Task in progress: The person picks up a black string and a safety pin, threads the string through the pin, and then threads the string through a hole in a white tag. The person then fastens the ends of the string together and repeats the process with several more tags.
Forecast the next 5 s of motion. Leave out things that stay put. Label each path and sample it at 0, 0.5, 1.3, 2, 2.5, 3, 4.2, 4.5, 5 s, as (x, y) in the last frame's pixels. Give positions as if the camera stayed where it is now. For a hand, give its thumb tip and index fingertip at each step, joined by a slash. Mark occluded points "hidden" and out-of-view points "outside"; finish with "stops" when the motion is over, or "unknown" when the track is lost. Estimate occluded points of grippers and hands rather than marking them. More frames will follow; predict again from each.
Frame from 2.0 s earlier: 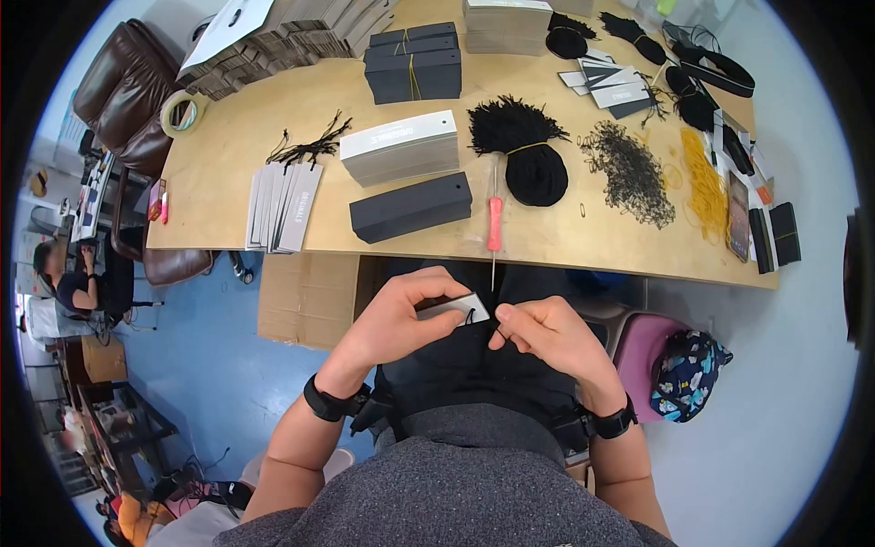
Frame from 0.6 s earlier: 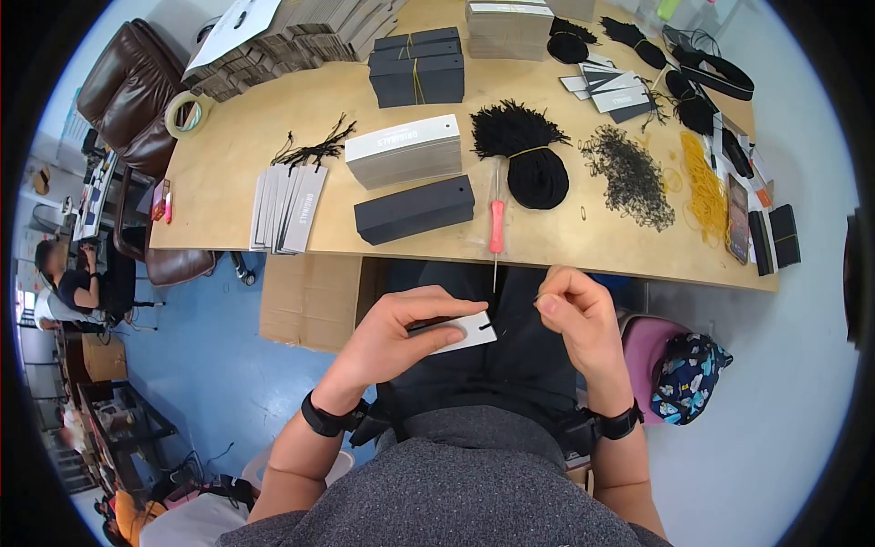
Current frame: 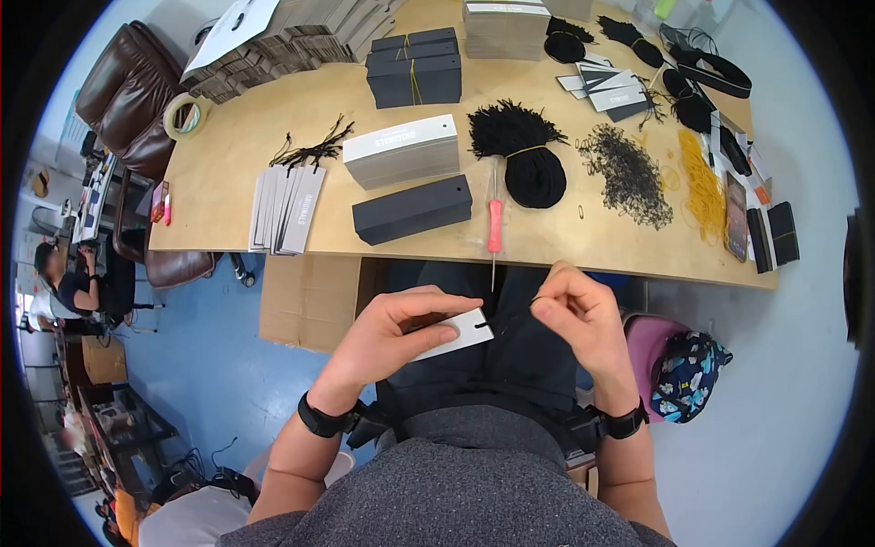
white paper tag: (454, 334) (449, 338) (455, 341) (454, 339) (451, 342) (452, 340) (393, 356) (280, 176) (260, 208)
black string: (503, 316) (495, 312) (499, 318) (503, 314) (501, 310) (501, 311) (427, 342) (287, 141) hidden
left hand: (456, 335)/(477, 303) (462, 340)/(481, 291) (465, 346)/(487, 291) (463, 339)/(485, 293) (464, 343)/(482, 300) (464, 339)/(480, 302) (378, 351)/(405, 309) (284, 196)/(279, 150) (281, 207)/(278, 172)
right hand: (531, 310)/(535, 305) (526, 294)/(533, 285) (514, 310)/(525, 299) (514, 308)/(521, 304) (514, 307)/(528, 304) (507, 316)/(527, 314) (520, 329)/(509, 333) (485, 343)/(471, 333) (513, 265)/(511, 255)

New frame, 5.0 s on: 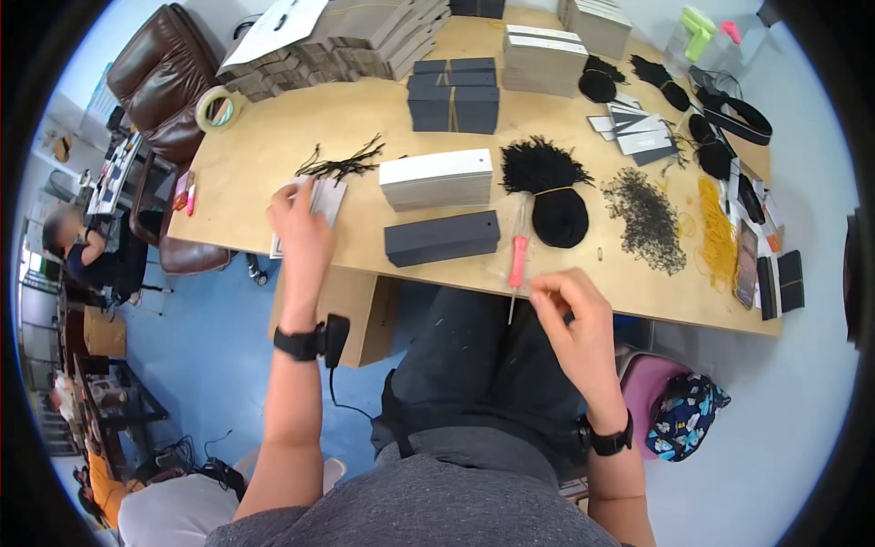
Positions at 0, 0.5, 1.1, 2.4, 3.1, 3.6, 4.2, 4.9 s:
black string: hidden hidden hidden (543, 303) (537, 318) (530, 329) (518, 315) (526, 308)
safety pin: (599, 253) (599, 253) (599, 253) (599, 253) (599, 253) (599, 253) (601, 255) (542, 307)
left hand: (311, 217)/(311, 182) (464, 327)/(482, 314) (528, 284)/(543, 276) (523, 300)/(535, 318) (527, 318)/(537, 323) (522, 333)/(526, 335) (514, 316)/(516, 313) (516, 312)/(520, 307)
right hand: (534, 302)/(532, 292) (568, 247)/(571, 237) (563, 253)/(567, 247) (562, 318)/(569, 302) (546, 327)/(553, 319) (539, 340)/(541, 323) (599, 266)/(607, 263) (548, 304)/(541, 325)

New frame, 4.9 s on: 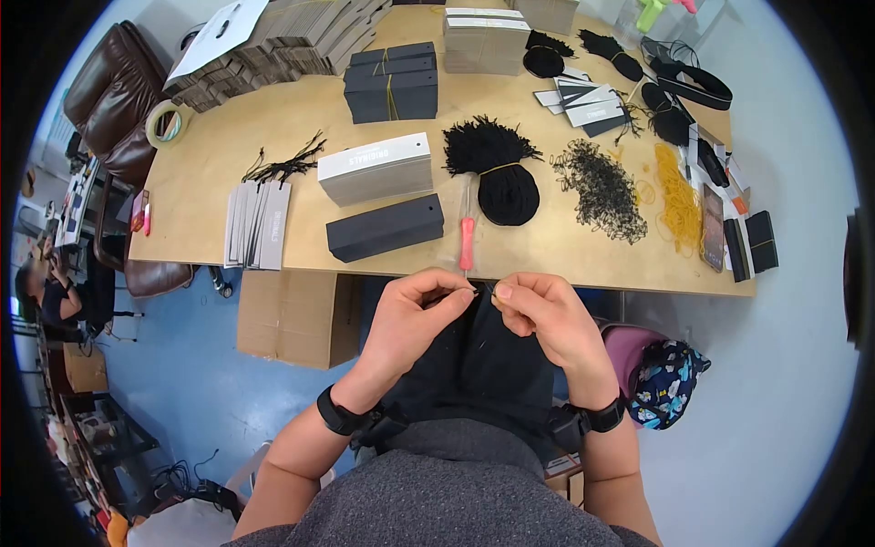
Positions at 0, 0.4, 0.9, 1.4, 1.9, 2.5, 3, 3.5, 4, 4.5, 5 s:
black string: (477, 291) (478, 297) (476, 301) (463, 311) (467, 312) (459, 314) (459, 311) (480, 311) (527, 307) (473, 304) (489, 326)
safety pin: (494, 289) (478, 296) (473, 301) (459, 312) (463, 314) (455, 316) (456, 313) hidden hidden hidden hidden
white paper tag: hidden hidden hidden hidden hidden hidden hidden hidden hidden (369, 153) (384, 142)
left hand: (467, 296)/(471, 290) (466, 301)/(470, 296) (462, 305)/(468, 298) (452, 309)/(459, 292) (457, 317)/(463, 312) (458, 321)/(459, 315) (451, 311)/(455, 308) (457, 316)/(468, 306) (428, 321)/(439, 304) (417, 252)/(426, 223) (389, 161)/(385, 133)
right hand: (499, 285)/(494, 306) (484, 296)/(482, 309) (490, 308)/(492, 297) (472, 321)/(480, 316) (480, 321)/(477, 302) (475, 324)/(472, 313) (472, 320)/(474, 311) (491, 320)/(498, 310) (534, 310)/(540, 297) (480, 309)/(480, 308) (494, 330)/(497, 326)

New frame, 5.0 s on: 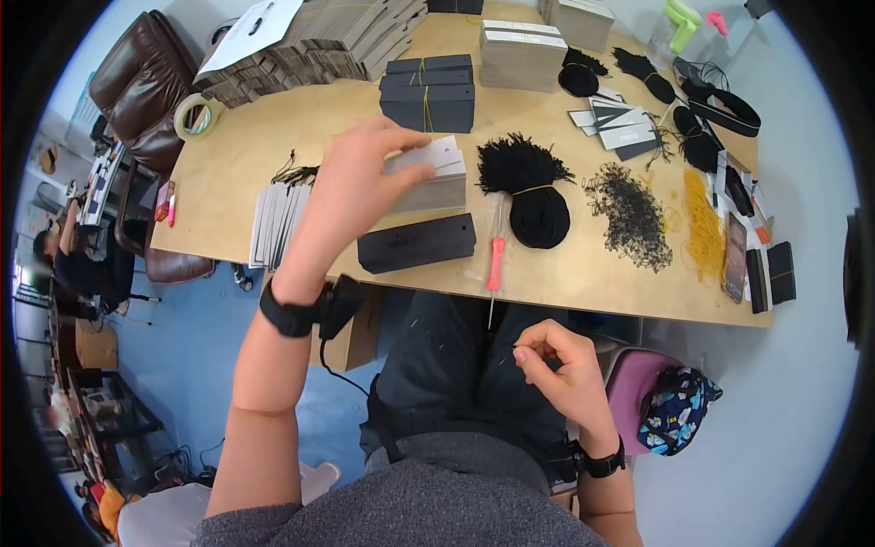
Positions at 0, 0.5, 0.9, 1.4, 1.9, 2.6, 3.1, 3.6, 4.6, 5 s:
black string: (513, 349) (519, 353) (524, 356) (519, 361) (503, 328) (479, 363) (466, 355) (475, 356) (282, 162) hidden
white paper tag: (421, 159) (438, 228) (454, 304) (469, 330) (478, 318) (460, 360) (453, 351) (467, 347) (275, 200) (272, 221)
black paper tag: (416, 232) (440, 239) (451, 312) hidden hidden (444, 351) hidden hidden hidden hidden
left hand: (425, 178)/(422, 148) (437, 240)/(436, 213) (450, 305)/(450, 275) (470, 343)/(475, 312) (482, 329)/(486, 311) (461, 367)/(474, 354) (455, 360)/(466, 348) (465, 359)/(477, 345) (275, 222)/(271, 186) (293, 227)/(289, 201)

